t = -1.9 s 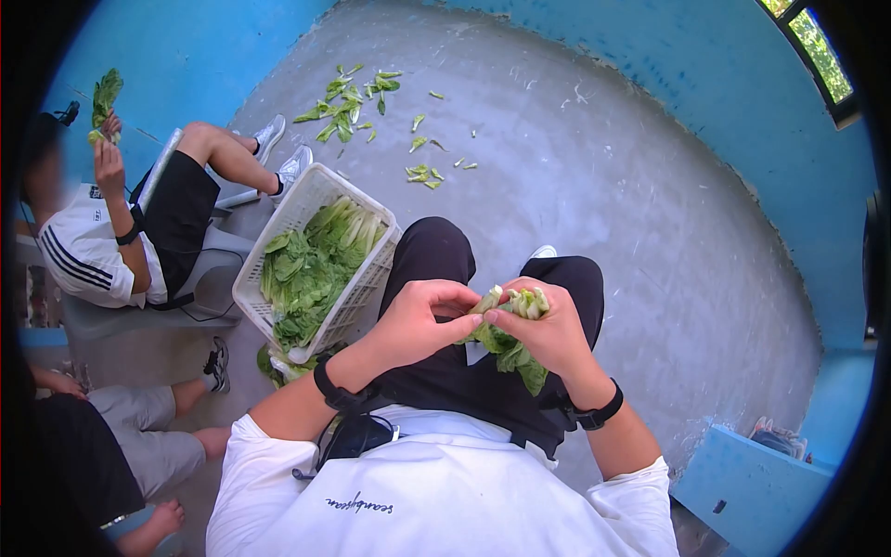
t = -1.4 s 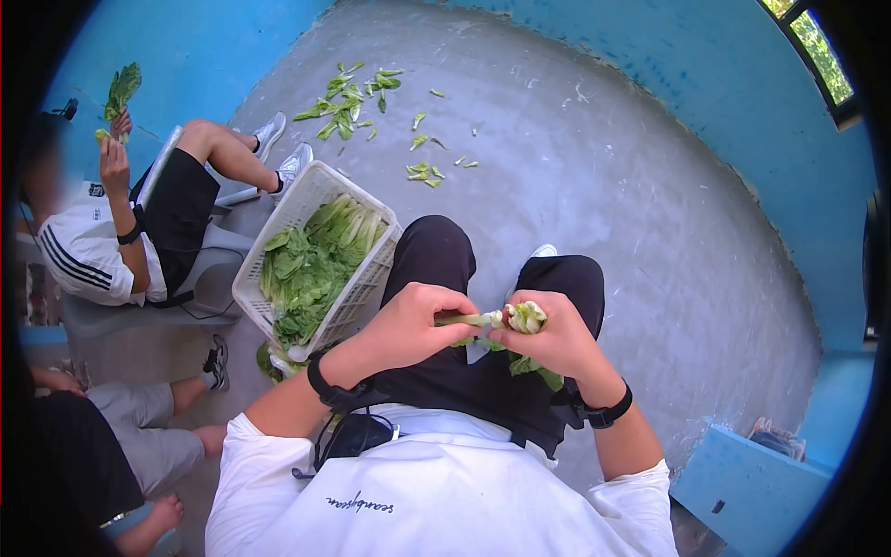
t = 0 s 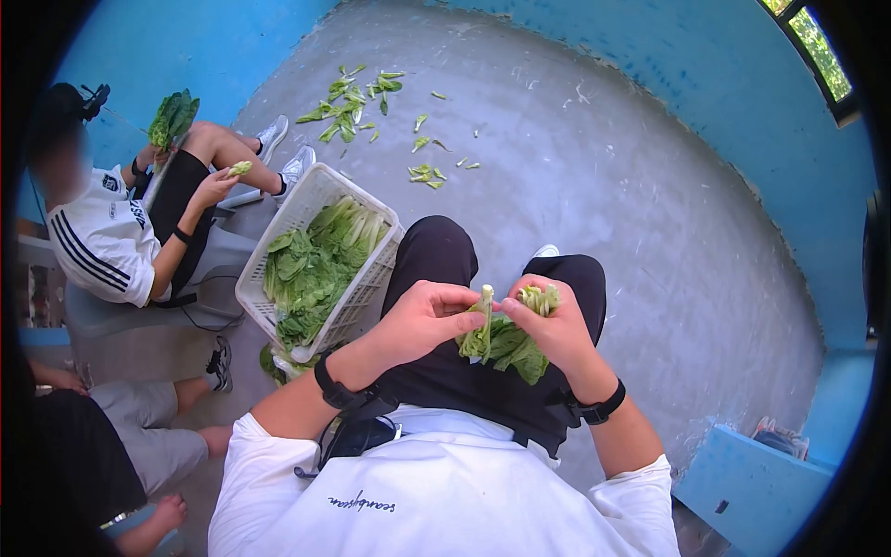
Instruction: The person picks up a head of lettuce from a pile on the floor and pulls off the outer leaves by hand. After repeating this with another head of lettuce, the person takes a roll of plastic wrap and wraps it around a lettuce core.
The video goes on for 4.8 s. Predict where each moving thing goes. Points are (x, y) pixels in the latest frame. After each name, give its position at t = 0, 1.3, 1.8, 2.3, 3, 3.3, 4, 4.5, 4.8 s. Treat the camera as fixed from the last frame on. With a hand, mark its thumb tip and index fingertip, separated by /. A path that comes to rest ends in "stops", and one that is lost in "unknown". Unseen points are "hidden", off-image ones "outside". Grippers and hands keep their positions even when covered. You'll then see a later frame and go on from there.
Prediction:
bunch of lettuce leaves: (529, 329) (540, 338) (521, 330) (515, 339) (540, 346) (528, 345) (525, 336) (517, 336) (515, 334)
small lettuce core: (480, 322) (438, 294) (477, 312) (469, 331) (434, 308) (454, 311) (463, 309) (460, 315) (455, 321)
left hand: (482, 320)/(494, 307) (448, 303)/(448, 282) (488, 330)/(482, 308) (476, 339)/(476, 332) (435, 311)/(432, 303) (456, 305)/(454, 300) (469, 314)/(467, 303) (473, 325)/(471, 311) (471, 329)/(471, 318)
right hand: (502, 304)/(506, 306) (520, 324)/(523, 323) (488, 317)/(493, 309) (493, 349)/(498, 341) (522, 348)/(520, 339) (537, 315)/(530, 315) (519, 295)/(520, 291) (487, 333)/(494, 315) (484, 333)/(492, 322)

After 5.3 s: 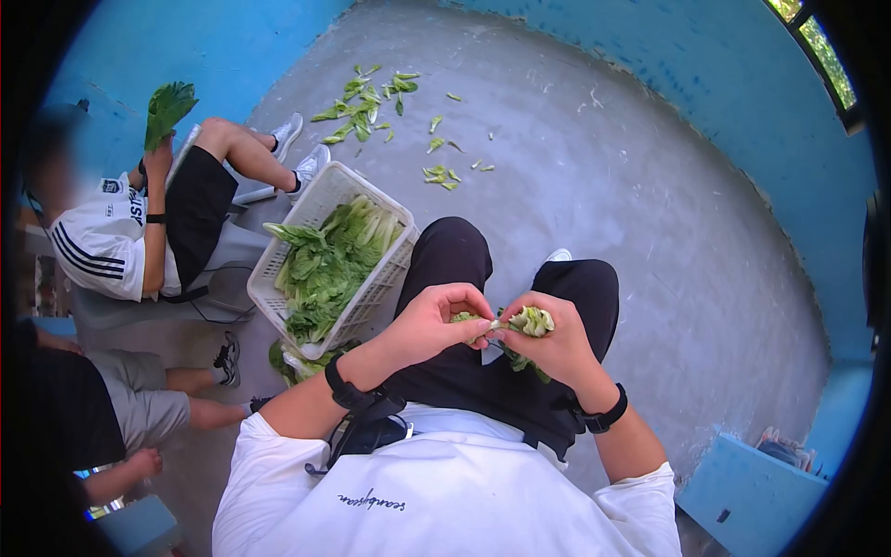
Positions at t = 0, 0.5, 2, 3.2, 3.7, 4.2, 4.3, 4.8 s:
small lettuce core: (473, 322) (478, 312) (471, 332) (489, 329) (497, 333) (508, 332) (510, 329) (509, 316)
left hand: (488, 324)/(490, 319) (486, 323)/(488, 310) (488, 335)/(488, 332) (489, 320)/(495, 313) (496, 324)/(502, 310) (507, 328)/(506, 311) (510, 326)/(509, 311) (511, 319)/(501, 306)
right hand: (500, 333)/(507, 321) (505, 326)/(511, 313) (503, 336)/(504, 326) (504, 332)/(505, 298) (530, 300)/(519, 259) (532, 297)/(514, 265) (533, 294)/(510, 272) (513, 307)/(507, 274)

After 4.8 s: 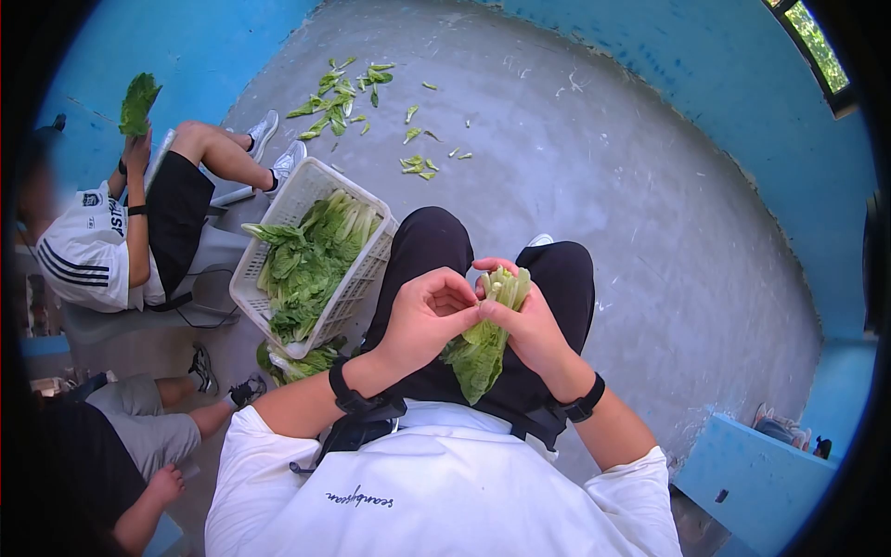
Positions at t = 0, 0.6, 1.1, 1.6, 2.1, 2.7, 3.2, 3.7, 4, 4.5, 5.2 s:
bunch of lettuce leaves: (490, 334) (487, 333) (487, 333) (487, 334) (484, 312) (494, 240) (491, 222) (487, 220) (483, 217) (479, 230) (517, 282)
small lettuce core: (480, 309) (473, 312) (464, 308) (429, 315) hidden hidden hidden hidden hidden hidden hidden
head of lettuce: hidden hidden hidden hidden hidden hidden hidden hidden (349, 230) (340, 238) (310, 233)
left hand: (483, 313)/(472, 299) (475, 316)/(467, 298) (470, 312)/(467, 294) (444, 290)/(453, 297) (318, 222)/(330, 214) (354, 244)/(355, 240) (369, 237)/(358, 226) (370, 229)/(360, 211) (366, 229)/(361, 219) (356, 235)/(352, 227) (298, 195)/(293, 193)
right hand: (483, 301)/(477, 266) (479, 301)/(477, 275) (476, 301)/(475, 278) (476, 301)/(474, 280) (485, 275)/(485, 266) (505, 229)/(511, 235) (498, 216)/(507, 217) (493, 212)/(502, 214) (489, 207)/(498, 211) (484, 226)/(488, 216) (521, 258)/(525, 250)

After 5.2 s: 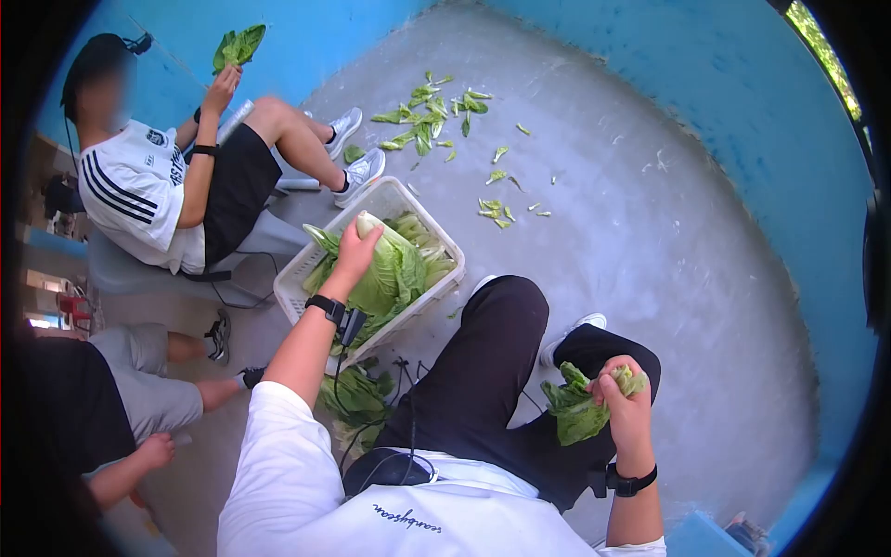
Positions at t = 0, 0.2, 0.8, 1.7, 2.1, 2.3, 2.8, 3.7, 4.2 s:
bunch of lettuce leaves: (589, 400) (596, 415) (618, 449) (617, 436) (612, 427) (613, 431) (635, 453) (625, 436) (611, 435)
head of lettuce: (380, 267) (393, 275) (527, 397) (556, 423) (559, 415) (560, 418) (544, 409) (570, 419) (564, 402)
left hand: (377, 225)/(371, 219) (380, 224)/(376, 218) (541, 342)/(538, 329) (584, 438)/(583, 416) (572, 427)/(580, 409) (570, 428)/(582, 413) (565, 397)/(572, 382) (581, 415)/(585, 396) (572, 416)/(590, 396)
right hand: (599, 378)/(605, 372) (603, 397)/(612, 374) (641, 422)/(641, 401) (592, 427)/(611, 402) (594, 429)/(604, 412) (593, 439)/(602, 419) (666, 429)/(663, 423) (601, 420)/(622, 414) (599, 424)/(613, 408)

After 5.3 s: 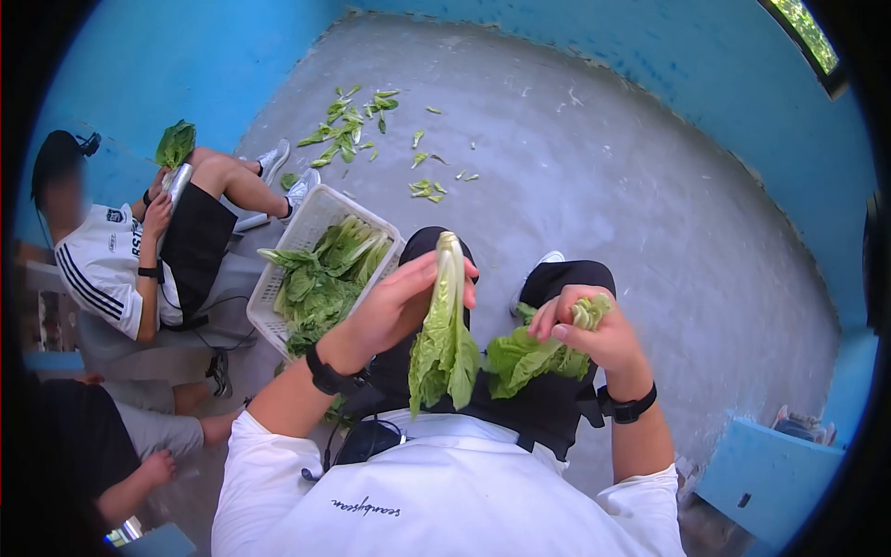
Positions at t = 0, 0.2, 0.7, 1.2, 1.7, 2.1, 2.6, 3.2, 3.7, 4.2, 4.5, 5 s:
bunch of lettuce leaves: (553, 344) (540, 335) (534, 327) (535, 325) (527, 333) (521, 344) (519, 341) (543, 337) (525, 327) (503, 340) (519, 343) (514, 333)
head of lettuce: (444, 324) (450, 334) (470, 319) (469, 330) (458, 326) (459, 326) (456, 328) (437, 315) (462, 348) (440, 316) (385, 309) (411, 317)
left hand: (438, 265)/(475, 268) (445, 258)/(480, 283) (497, 322)/(489, 293) (505, 324)/(488, 288) (487, 331)/(473, 308) (481, 338)/(473, 311) (474, 343)/(477, 315) (431, 282)/(463, 283) (490, 312)/(485, 304) (460, 332)/(457, 310) (410, 298)/(410, 287) (412, 244)/(449, 265)
right hand: (549, 327)/(565, 325) (519, 310)/(529, 304) (505, 303)/(516, 295) (507, 307)/(523, 292) (505, 324)/(520, 305) (501, 336)/(498, 320) (496, 342)/(501, 329) (527, 314)/(538, 314) (491, 307)/(493, 287) (485, 328)/(487, 312) (512, 330)/(517, 322) (511, 313)/(521, 303)

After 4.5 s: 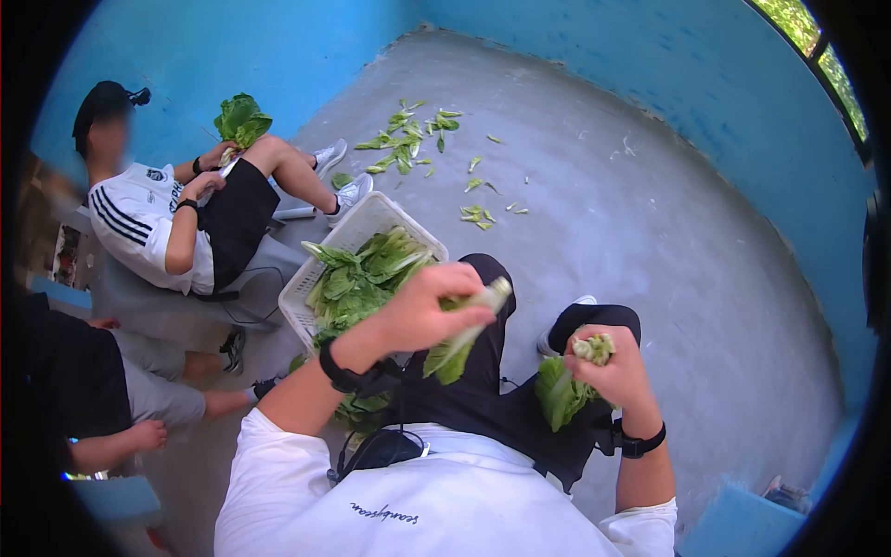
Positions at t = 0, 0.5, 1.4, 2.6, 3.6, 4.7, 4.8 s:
bunch of lettuce leaves: (575, 376) (575, 366) (573, 357) (600, 355) (578, 361) (589, 357) (591, 356)
head of lettuce: (462, 327) (485, 338) (537, 342) (523, 315) (531, 342) (545, 340) (544, 341)
left hand: (491, 320)/(488, 310) (499, 269)/(526, 295) (549, 333)/(549, 326) (522, 292)/(534, 288) (547, 350)/(546, 329) (564, 351)/(557, 342) (561, 351)/(555, 343)
right hand: (571, 364)/(575, 357) (575, 347)/(586, 339) (548, 344)/(566, 332) (596, 337)/(604, 329) (558, 355)/(565, 336) (575, 330)/(582, 320) (583, 323)/(589, 316)

